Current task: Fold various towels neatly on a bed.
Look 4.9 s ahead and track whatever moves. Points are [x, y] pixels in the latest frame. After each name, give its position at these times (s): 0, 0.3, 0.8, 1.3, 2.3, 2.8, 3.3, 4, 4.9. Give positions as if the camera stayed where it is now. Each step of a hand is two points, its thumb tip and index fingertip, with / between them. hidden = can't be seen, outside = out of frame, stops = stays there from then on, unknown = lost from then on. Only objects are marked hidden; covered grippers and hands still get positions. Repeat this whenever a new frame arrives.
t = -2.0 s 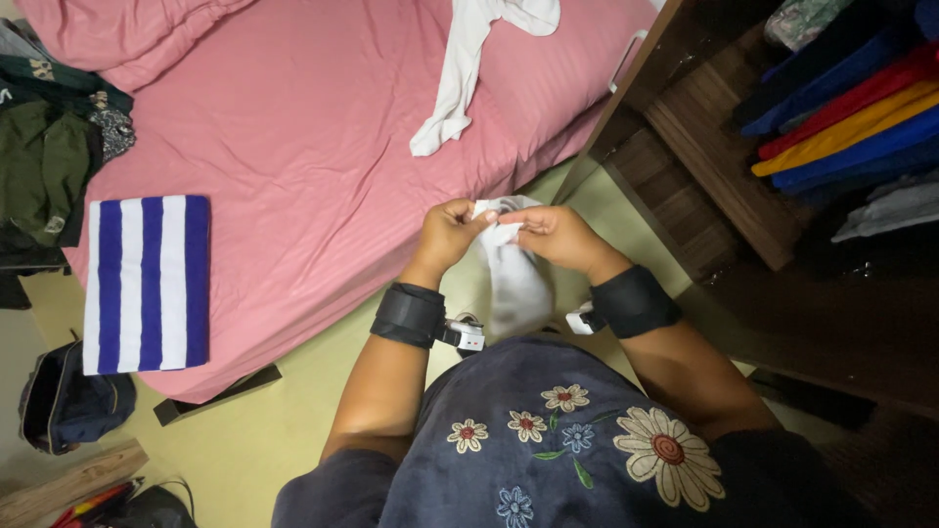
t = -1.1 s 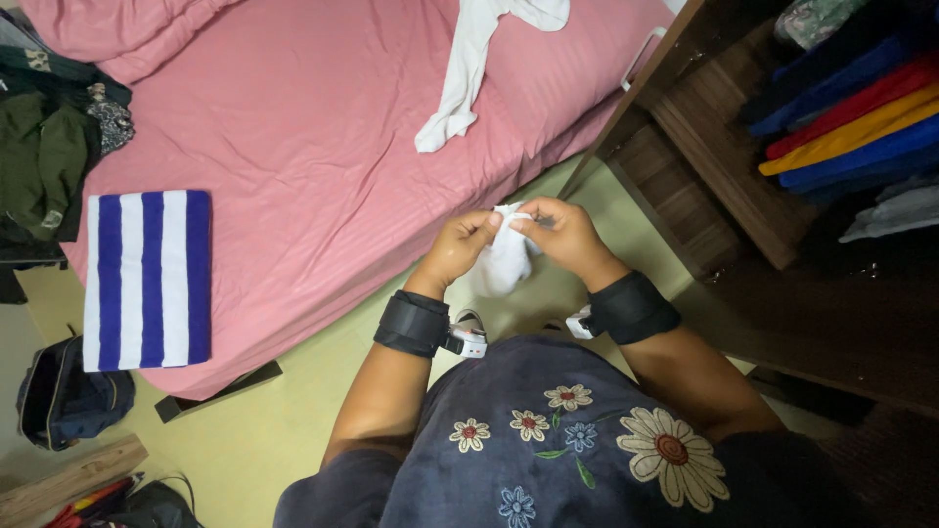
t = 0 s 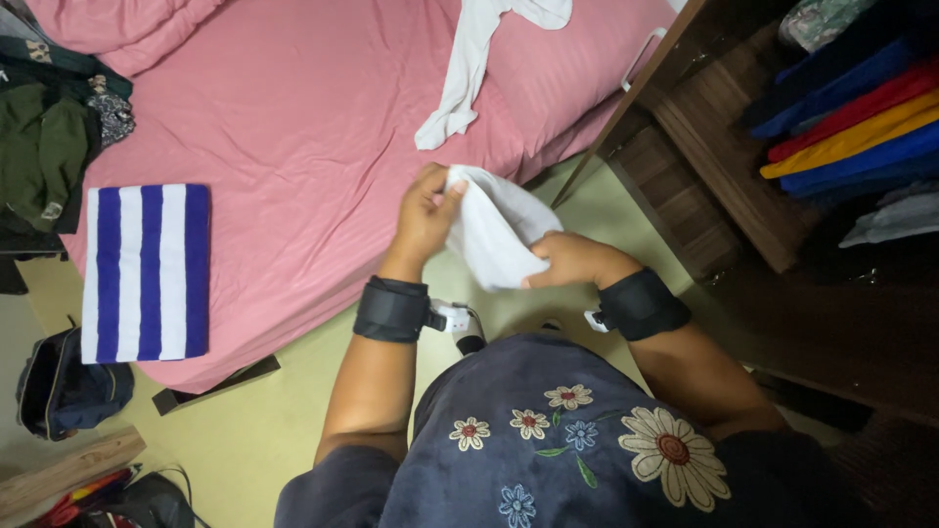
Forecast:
white towel: [496, 230] [474, 226] [450, 229] [434, 232] [421, 221] [447, 241] [459, 233] [457, 227] [448, 205]
left hand: [466, 187]/[469, 184] [423, 158]/[428, 158] [376, 163]/[380, 161] [348, 162]/[352, 162] [317, 172]/[318, 169] [320, 175]/[321, 171] [342, 191]/[343, 184] [353, 195]/[354, 188] [330, 188]/[331, 181]
right hand: [526, 288]/[525, 272] [515, 305]/[501, 280] [515, 315]/[526, 291] [513, 322]/[531, 307] [530, 266]/[527, 257] [521, 278]/[532, 268] [549, 226]/[555, 214] [540, 218]/[546, 212] [554, 196]/[561, 179]

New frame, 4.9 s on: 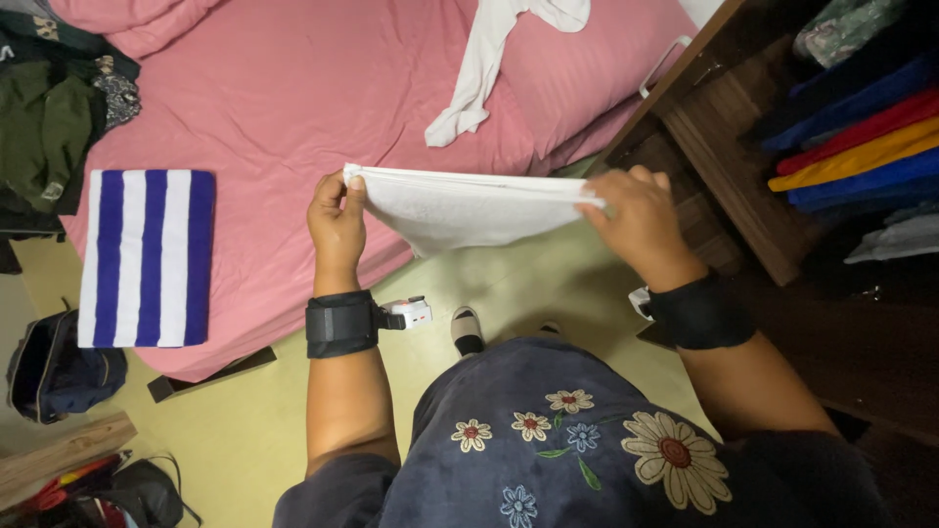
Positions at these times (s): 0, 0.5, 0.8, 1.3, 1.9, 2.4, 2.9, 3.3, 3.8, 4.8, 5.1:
white towel: [469, 208] [472, 196] [466, 186] [411, 53] outside [429, 88] [448, 118] [445, 119] [435, 128] [449, 102] [449, 99]
left hand: [357, 180]/[357, 173] [342, 167]/[344, 162] [320, 136]/[336, 137] outside outside [389, 198]/[393, 194] [427, 256]/[429, 250] [424, 250]/[422, 251] [416, 197]/[413, 197] [428, 113]/[423, 110] [405, 78]/[399, 78]
right hand: [579, 209]/[587, 194] [597, 148]/[610, 138] [593, 119]/[612, 107] outside outside [546, 152]/[540, 138] [559, 210]/[559, 203] [557, 205]/[558, 203] [521, 161]/[522, 158] [453, 114]/[468, 87] [456, 119]/[469, 91]

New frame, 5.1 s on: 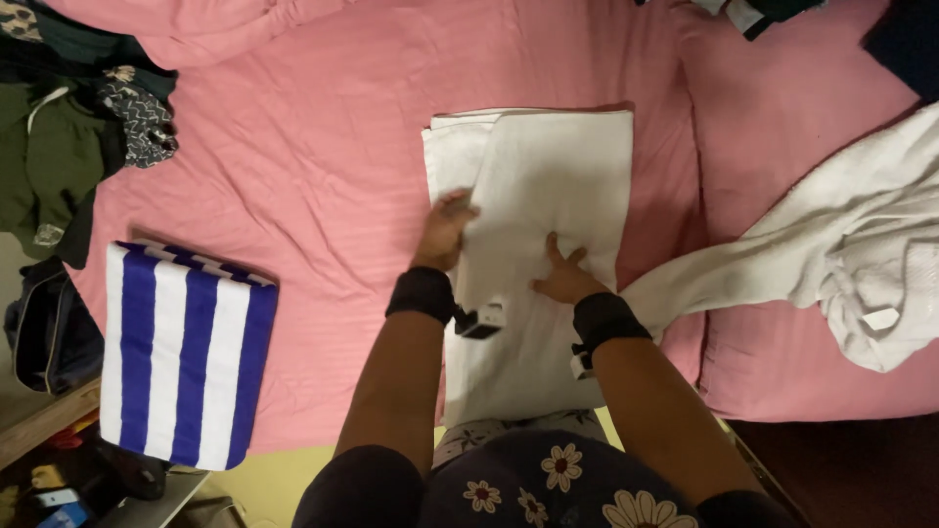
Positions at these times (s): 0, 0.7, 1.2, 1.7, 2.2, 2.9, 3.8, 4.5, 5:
white towel: [525, 257] [529, 259] [528, 256] [529, 259] [531, 273] [542, 264] [542, 272] [532, 272] [531, 274]
left hand: [476, 212]/[468, 193] [459, 194]/[455, 165] [461, 190]/[441, 178] [457, 199]/[435, 192] [461, 191]/[440, 197] [466, 173]/[450, 164] [462, 180]/[438, 166] [427, 162]/[416, 152] [434, 166]/[437, 157]
right hand: [526, 284]/[554, 233] [528, 286]/[556, 232] [527, 287]/[557, 232] [526, 288]/[558, 231] [600, 161]/[600, 152] [590, 151]/[590, 134] [600, 143]/[590, 125] [493, 161]/[478, 130] [448, 157]/[445, 145]

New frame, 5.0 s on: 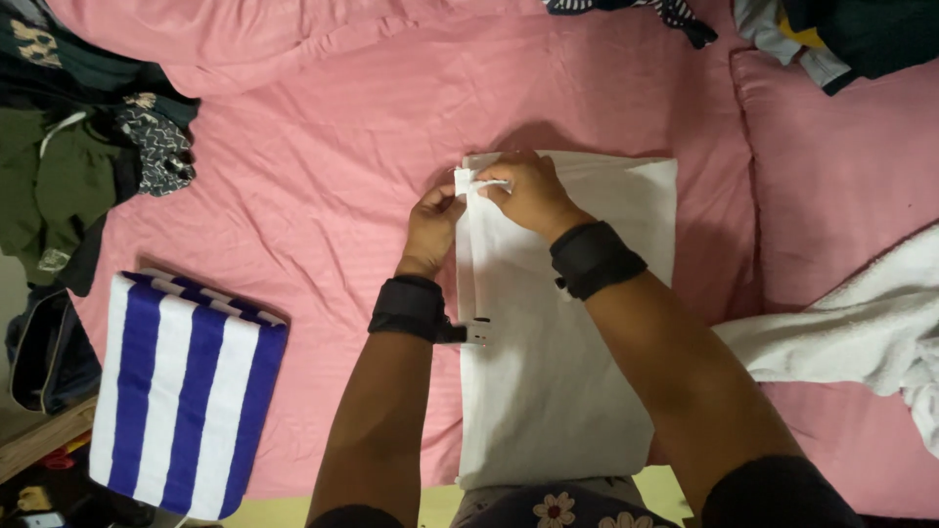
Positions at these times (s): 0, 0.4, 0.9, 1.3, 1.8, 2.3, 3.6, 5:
white towel: [560, 315] [562, 317] [555, 318] [555, 317] [555, 311] [552, 302] [556, 305] [540, 306]
left hand: [466, 200]/[469, 191] [491, 205]/[495, 194] [464, 192]/[470, 186] [473, 207]/[476, 198] [471, 221]/[476, 214] [462, 180]/[467, 175] [477, 301]/[467, 295] [476, 328]/[469, 325]
right hand: [483, 193]/[481, 182] [500, 197]/[496, 174] [651, 197]/[639, 177] [612, 212]/[609, 199] [624, 219]/[623, 198] [636, 174]/[649, 164] [623, 316]/[635, 306] [622, 346]/[622, 341]

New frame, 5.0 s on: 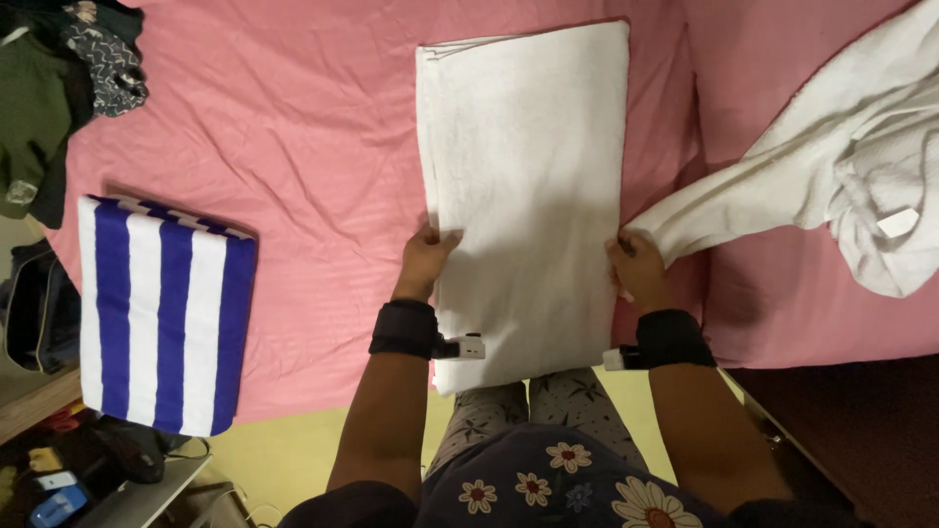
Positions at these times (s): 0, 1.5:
left hand: [459, 235]/[453, 236] [450, 144]/[444, 130]
right hand: [608, 242]/[609, 240] [615, 235]/[629, 244]

